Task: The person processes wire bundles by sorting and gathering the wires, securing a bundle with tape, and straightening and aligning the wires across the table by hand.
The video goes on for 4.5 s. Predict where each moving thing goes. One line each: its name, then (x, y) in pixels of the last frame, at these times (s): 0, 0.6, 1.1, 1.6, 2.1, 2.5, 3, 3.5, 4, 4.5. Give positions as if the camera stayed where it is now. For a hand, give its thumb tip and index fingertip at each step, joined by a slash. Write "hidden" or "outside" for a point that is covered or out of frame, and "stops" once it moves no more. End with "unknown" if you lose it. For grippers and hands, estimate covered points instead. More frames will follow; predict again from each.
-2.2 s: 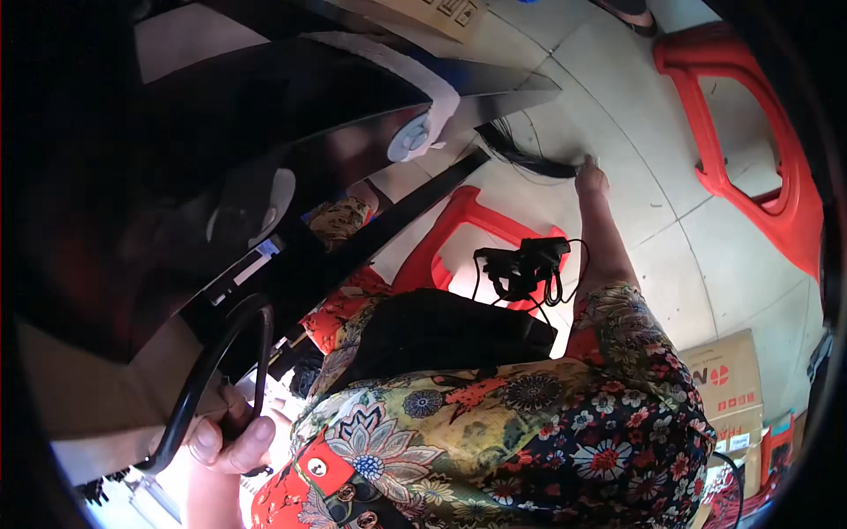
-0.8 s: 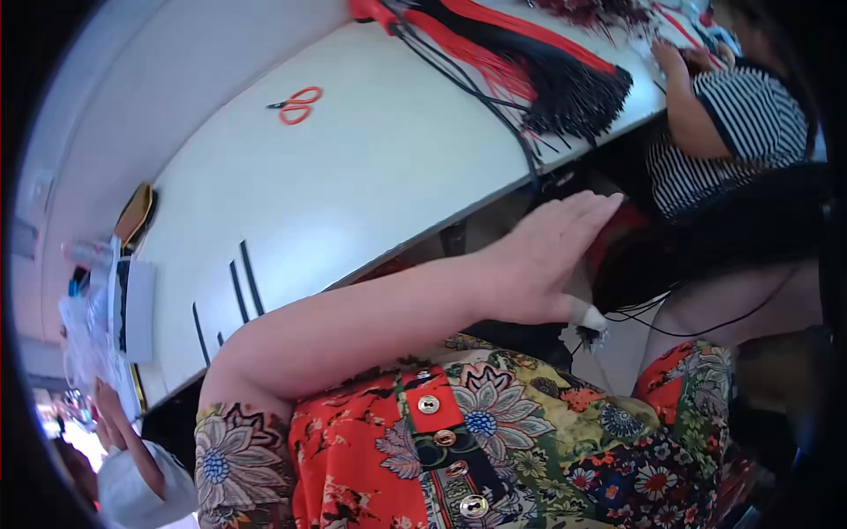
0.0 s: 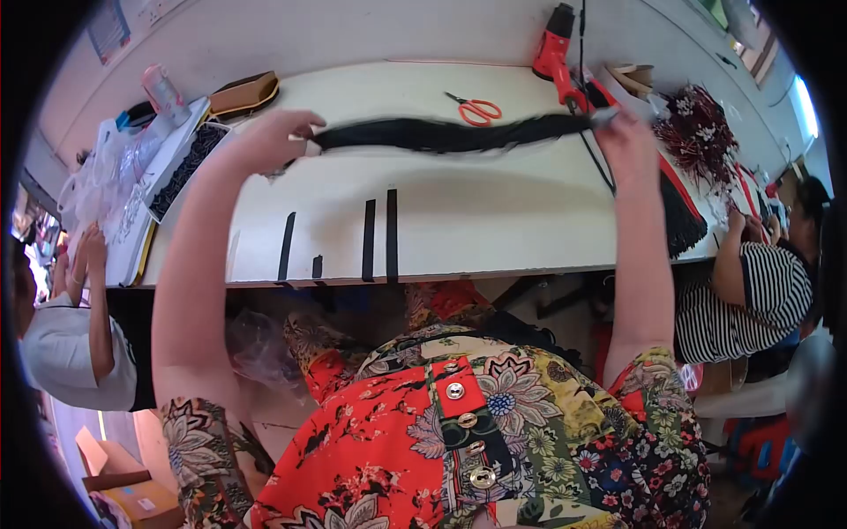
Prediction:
black wire bundle with silver ends: (450, 136) (375, 138) (486, 116) (469, 127) (449, 148) (450, 159) (452, 157) stops
thin white band: hidden (296, 156) (313, 74) (355, 48) (346, 55) (344, 58) (348, 55) (374, 68) (358, 52) (363, 54)
left hand: (313, 150)/(318, 128) (379, 199)/(385, 193) (328, 127)/(332, 134) (399, 47)/(396, 42) (392, 86)/(387, 83) (392, 97)/(383, 92) (395, 96)/(385, 90) (404, 97)/(393, 89) stops
right hand: (617, 116)/(616, 102) (369, 134)/(362, 111) (321, 95)/(324, 82) (395, 35)/(391, 36) (382, 64)/(379, 58) (386, 72)/(381, 65) (377, 61)/(378, 56) (398, 55)/(396, 50) (399, 66)/(391, 60) (392, 63)/(397, 61)

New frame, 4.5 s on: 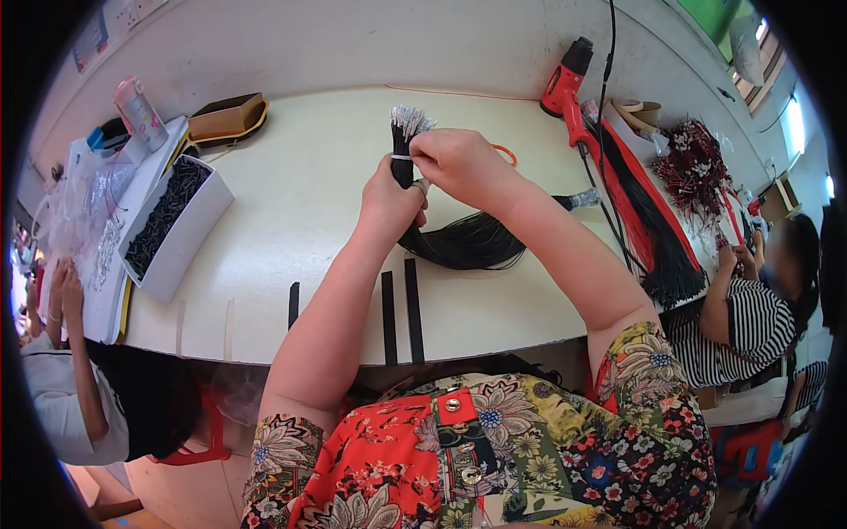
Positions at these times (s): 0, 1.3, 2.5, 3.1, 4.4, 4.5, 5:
thin white band: (402, 157) (409, 162) (409, 160) (411, 162) (414, 164) stops
right hand: (418, 158)/(423, 156) (429, 165)/(430, 159) (418, 171)/(422, 162) (427, 167)/(431, 162) (438, 175)/(439, 169) (435, 172)/(436, 168) (437, 166)/(441, 161)

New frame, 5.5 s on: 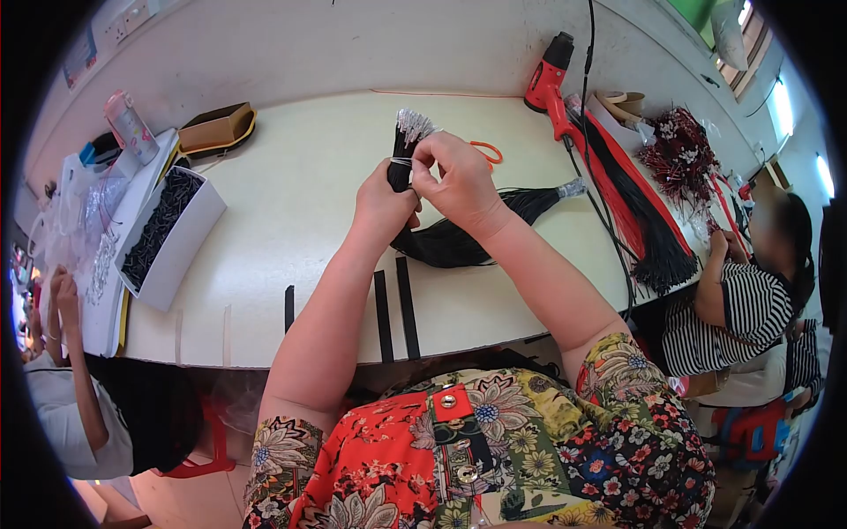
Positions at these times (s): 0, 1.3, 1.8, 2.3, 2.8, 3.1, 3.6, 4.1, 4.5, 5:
black wire bundle with silver ends: (447, 245) (462, 246) (482, 254) (475, 244) (466, 247) (490, 244) (485, 252) stops
thin white band: (401, 161) (447, 178) (430, 186) (409, 206) (412, 199) (415, 194) (419, 185) (425, 184) (419, 185) (430, 191)
left hand: (419, 187)/(411, 179) (419, 185)/(416, 163) (452, 202)/(449, 177) (432, 204)/(435, 179) (419, 177)/(412, 171) (434, 189)/(431, 165) (434, 204)/(434, 189) (443, 202)/(442, 189) (430, 200)/(436, 187) (453, 206)/(450, 193)
right hand: (420, 168)/(426, 162) (464, 211)/(452, 211) (490, 173)/(489, 168) (485, 165)/(493, 160) (464, 211)/(459, 205) (476, 172)/(470, 171) (456, 176)/(454, 173) (466, 175)/(470, 175) (449, 187)/(451, 189) (468, 150)/(465, 142)

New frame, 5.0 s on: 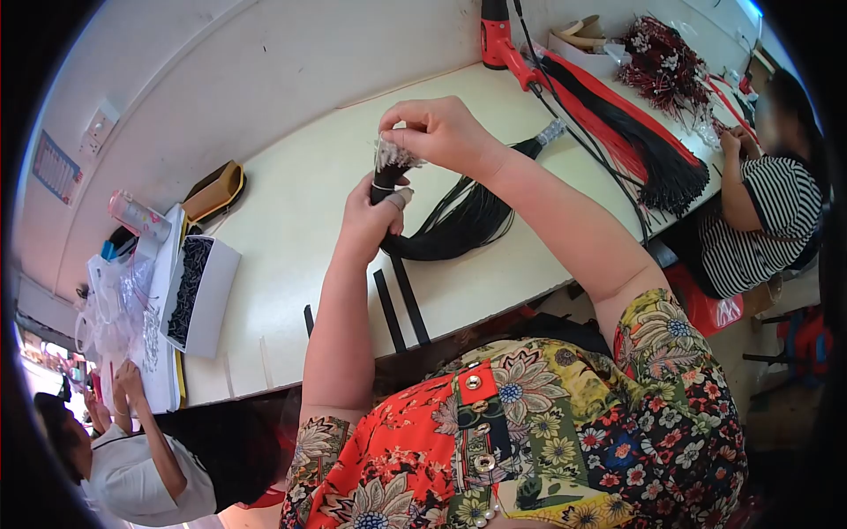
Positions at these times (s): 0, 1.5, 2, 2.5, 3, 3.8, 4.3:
black wire bundle with silver ends: (453, 229) (445, 232) (445, 234) (443, 229) (450, 224) (442, 218) (434, 208)
thin white band: (383, 188) hidden (396, 198) (364, 200) (381, 159) hidden hidden
left hand: (407, 194)/(405, 184) (365, 195)/(386, 193) (371, 194)/(379, 191) (350, 169)/(362, 178) (401, 188)/(398, 179) (343, 177)/(344, 177) (295, 180)/(303, 184)
right hand: (390, 139)/(387, 133) (390, 158)/(402, 159) (391, 174)/(391, 177) (390, 200)/(380, 202) (383, 162)/(376, 147) (451, 142)/(440, 139) (543, 156)/(531, 142)

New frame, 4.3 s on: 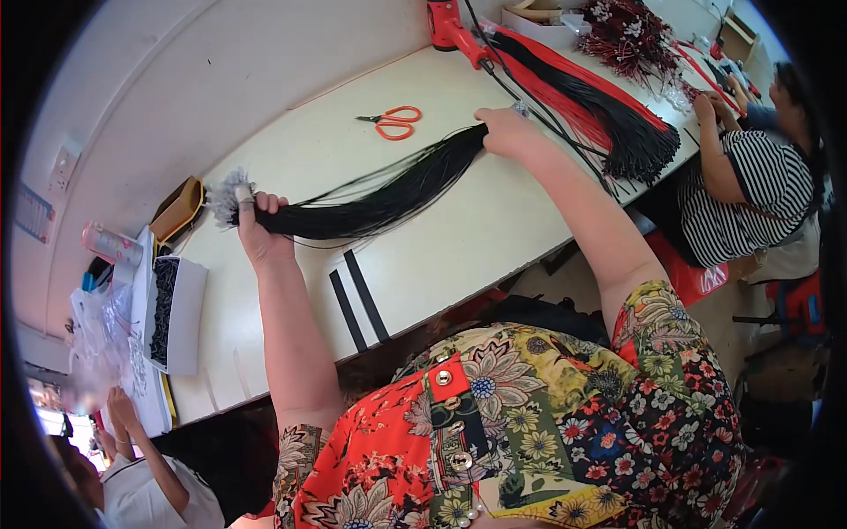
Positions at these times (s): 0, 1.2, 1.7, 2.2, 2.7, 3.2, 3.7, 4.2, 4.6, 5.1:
black wire bundle with silver ends: (384, 201) (358, 190) (388, 171) (375, 178) (303, 212) (288, 218) (357, 191) (357, 190) (364, 187) (379, 183)
left hand: (241, 192)/(250, 194) (239, 284)/(227, 238) (349, 199)/(338, 174) (363, 184)/(351, 180) (367, 178)/(354, 161) (356, 174)/(356, 151) (358, 180)/(340, 166) (303, 233)/(267, 225) (257, 246)/(243, 246) (361, 188)/(331, 166)
right hand: (495, 135)/(482, 122) (483, 133)/(469, 119) (475, 116)/(466, 105) (460, 122)/(455, 120) (264, 149)/(260, 152) (176, 172)/(171, 167) (392, 157)/(380, 137) (419, 169)/(409, 142) (426, 165)/(419, 139) (424, 143)/(417, 125)

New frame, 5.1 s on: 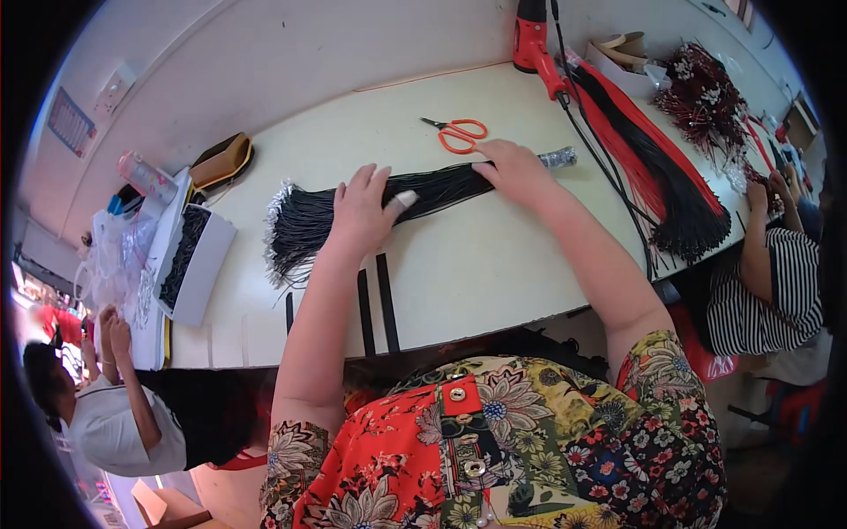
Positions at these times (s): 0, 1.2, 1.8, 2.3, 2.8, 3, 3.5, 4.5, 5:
black wire bundle with silver ends: (426, 190) (415, 203) (415, 203) (415, 203) (415, 203) (415, 203) (431, 189) (272, 192) (279, 177)
orange-handled scissors: (454, 132) (473, 118) (496, 125) (303, 131) (216, 138) (232, 134) stops
left hand: (407, 199)/(383, 168) (412, 209)/(402, 177) (410, 212)/(397, 183) (410, 211)/(396, 178) (410, 208)/(397, 174) (412, 219)/(397, 176) (421, 208)/(395, 159) (304, 127)/(304, 133) (310, 126)/(309, 128)
right hand: (481, 169)/(478, 148) (473, 84)/(444, 104) (464, 119)/(475, 126) (288, 139)/(286, 134) (215, 141)/(205, 138) (327, 131)/(312, 115) (546, 145)/(536, 146) (411, 92)/(423, 75) (355, 140)/(354, 142)

